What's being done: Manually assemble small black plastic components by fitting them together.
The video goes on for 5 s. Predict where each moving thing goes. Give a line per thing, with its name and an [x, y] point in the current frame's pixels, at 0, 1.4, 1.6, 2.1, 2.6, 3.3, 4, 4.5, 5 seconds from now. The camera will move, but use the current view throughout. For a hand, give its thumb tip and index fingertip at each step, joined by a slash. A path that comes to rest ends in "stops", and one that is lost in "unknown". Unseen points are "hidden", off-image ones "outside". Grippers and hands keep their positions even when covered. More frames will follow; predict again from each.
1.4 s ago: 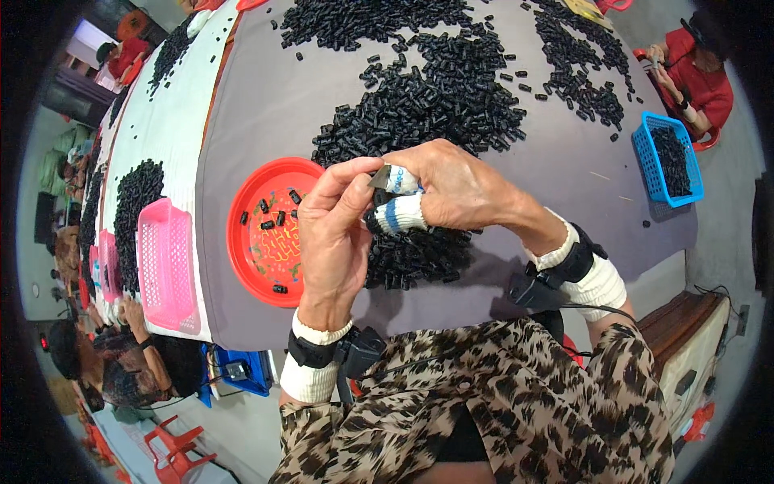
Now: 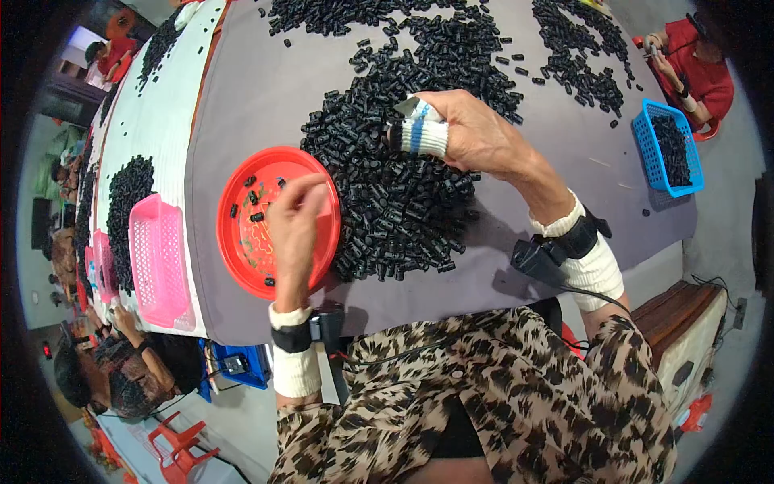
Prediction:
small metal trimming blade: [406, 106] [393, 117] [392, 114] [333, 138] [331, 156] [359, 127] [357, 130] [364, 125] [355, 128]
small black plastic component: hidden [367, 162] [360, 152] [309, 169] [320, 184] [352, 155] [351, 159] [349, 157] [342, 158]
left hand: [332, 185]/[334, 175] [362, 170]/[356, 148] [355, 156]/[351, 136] [284, 169]/[298, 143] [292, 180]/[306, 148] [333, 147]/[346, 125] [334, 150]/[344, 126] [331, 163]/[345, 127] [320, 159]/[335, 126]
right hand: [420, 133]/[431, 139] [379, 159]/[390, 148] [376, 156]/[387, 148] [327, 196]/[340, 161] [331, 215]/[350, 172] [353, 182]/[375, 150] [355, 183]/[375, 152] [361, 180]/[377, 148] [355, 184]/[364, 148]

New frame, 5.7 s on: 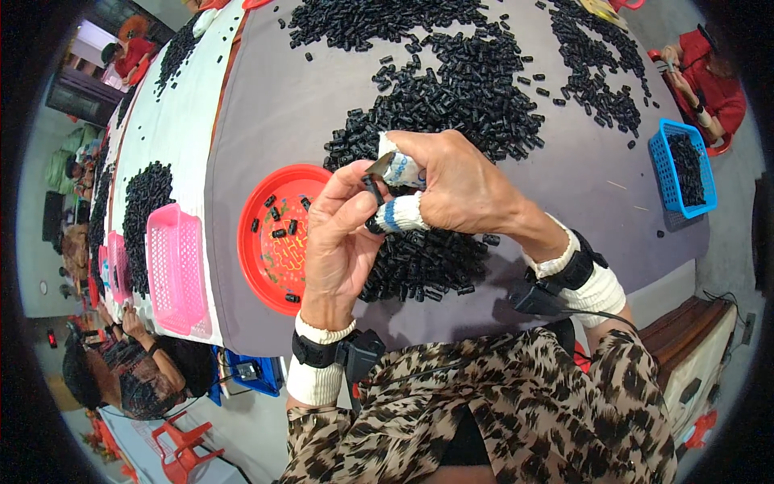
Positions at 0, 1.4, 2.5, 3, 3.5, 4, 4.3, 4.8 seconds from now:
small metal trimming blade: [381, 163] [372, 174] [377, 181] [379, 184] [382, 174] [382, 182] [378, 194] [381, 167]
small black plastic component: [374, 190] [370, 199] [377, 202] [377, 201] [378, 199] [379, 203] [375, 211] [369, 193]
left hand: [361, 195]/[366, 163] [347, 184]/[360, 164] [356, 185]/[366, 167] [360, 182]/[369, 164] [351, 187]/[367, 167] [357, 187]/[372, 171] [359, 186]/[370, 169] [347, 187]/[360, 164]
right hand: [384, 213]/[401, 181] [374, 227]/[391, 192] [383, 230]/[383, 199] [379, 227]/[393, 203] [382, 229]/[397, 198] [383, 230]/[398, 202] [382, 223]/[395, 201] [387, 217]/[393, 190]

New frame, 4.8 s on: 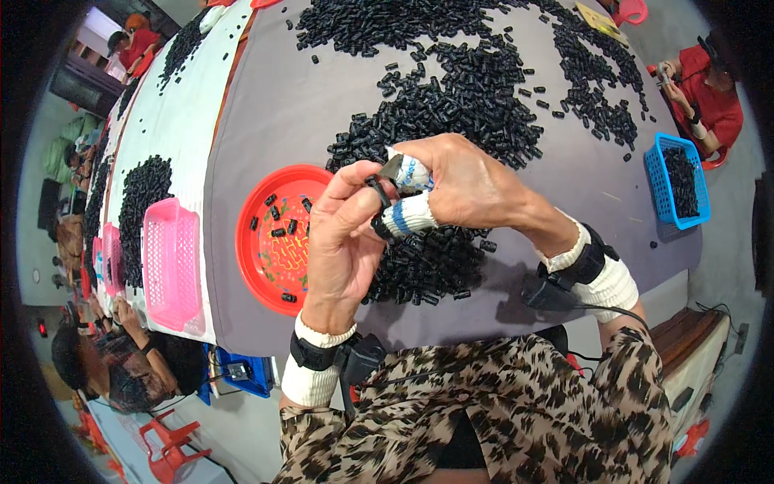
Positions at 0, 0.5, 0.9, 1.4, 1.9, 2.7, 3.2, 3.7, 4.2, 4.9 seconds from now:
small metal trimming blade: [391, 167] [393, 169] [387, 179] [389, 184] [391, 179] [392, 180] [401, 170] [397, 172] [390, 189] [451, 142]
small black plastic component: [379, 191] [382, 193] [385, 199] [387, 203] [382, 199] [387, 199] [390, 191] [390, 192] [390, 206] [279, 211]
left hand: [358, 184]/[371, 162] [359, 181]/[377, 161] [362, 184]/[380, 164] [371, 184]/[381, 166] [359, 184]/[379, 166] [362, 187]/[383, 167] [376, 187]/[384, 164] [364, 184]/[382, 168] [368, 187]/[383, 173] [427, 214]/[425, 200]
right hand: [394, 215]/[401, 190] [396, 222]/[404, 193] [398, 224]/[400, 198] [392, 226]/[402, 203] [395, 224]/[409, 203] [399, 221]/[406, 203] [399, 222]/[408, 197] [389, 222]/[403, 200] [385, 234]/[403, 208] [461, 168]/[464, 175]

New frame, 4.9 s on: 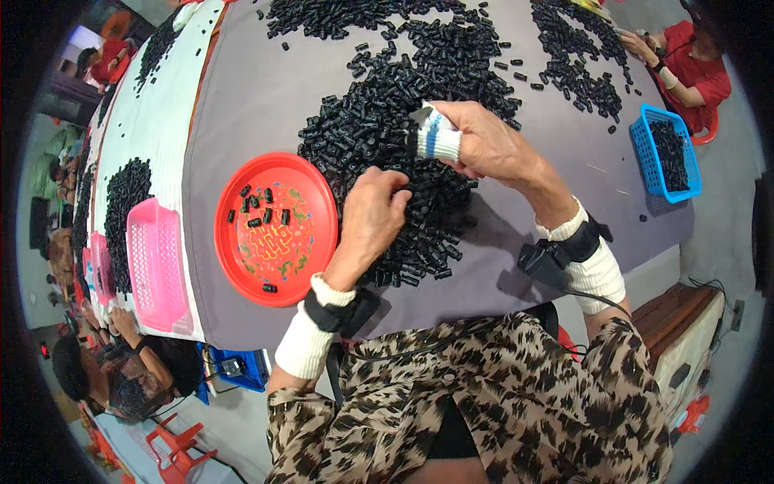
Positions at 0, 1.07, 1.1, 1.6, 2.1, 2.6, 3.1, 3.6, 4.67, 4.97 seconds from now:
small metal trimming blade: [420, 115] [358, 134] [354, 136] [363, 139] [352, 134] [356, 147] [359, 147] [362, 147] [367, 152] [367, 153]
small black plastic component: hidden [333, 157] [330, 157] [331, 181] [333, 184] [336, 170] [356, 168] [359, 167] [365, 173] [364, 173]
left hand: [403, 192]/[400, 179] [312, 160]/[316, 134] [311, 160]/[316, 135] [299, 188]/[312, 170] [324, 200]/[326, 159] [311, 168]/[328, 140] [333, 157]/[348, 133] [339, 152]/[353, 135] [344, 154]/[355, 137] [348, 153]/[354, 136]
right hand: [432, 141]/[436, 148] [344, 184]/[355, 163] [341, 185]/[351, 164] [359, 179]/[349, 157] [347, 174]/[347, 155] [351, 207]/[364, 169] [361, 197]/[381, 167] [361, 195]/[380, 171] [364, 201]/[374, 174] [366, 201]/[380, 177]

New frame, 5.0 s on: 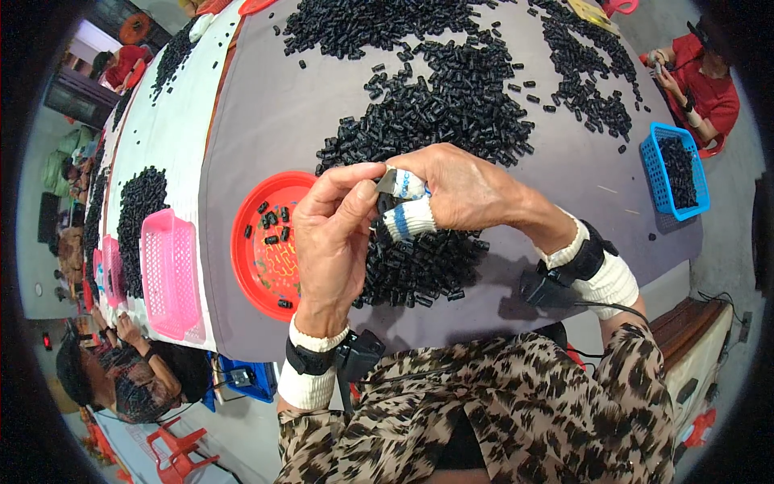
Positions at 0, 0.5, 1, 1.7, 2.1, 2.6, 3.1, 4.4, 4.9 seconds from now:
left hand: [368, 183]/[373, 166] [357, 183]/[368, 164] [355, 190]/[367, 168] [355, 190]/[367, 166] [363, 186]/[371, 165] [353, 187]/[366, 162] [358, 189]/[370, 167] [358, 200]/[365, 166] [362, 202]/[372, 170]

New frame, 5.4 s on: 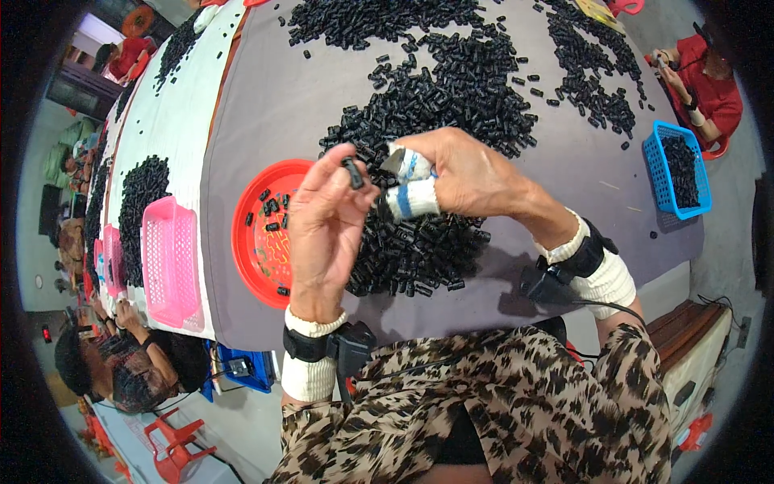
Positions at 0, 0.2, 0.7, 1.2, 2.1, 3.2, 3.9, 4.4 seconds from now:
small metal trimming blade: [393, 160] [412, 144] [435, 135] [446, 146] [373, 126] [371, 145] [378, 137] [380, 133]
small black plastic component: [353, 173] [294, 199] [282, 231] stops
small black plastic component: hidden hidden hidden [423, 180] [337, 164] [363, 166] stops
left hand: [334, 178]/[343, 150] [284, 202]/[285, 178] [404, 196]/[398, 183] [410, 183]/[409, 172] [313, 167]/[322, 141] [343, 159]/[353, 131] [347, 162]/[357, 134] [349, 166]/[356, 134]
right hand: [389, 209]/[405, 189] [409, 181]/[423, 172] [435, 166]/[448, 168] [439, 172]/[457, 172] [352, 173]/[361, 159] [366, 195]/[379, 165] [372, 190]/[384, 159] [383, 184]/[391, 159]

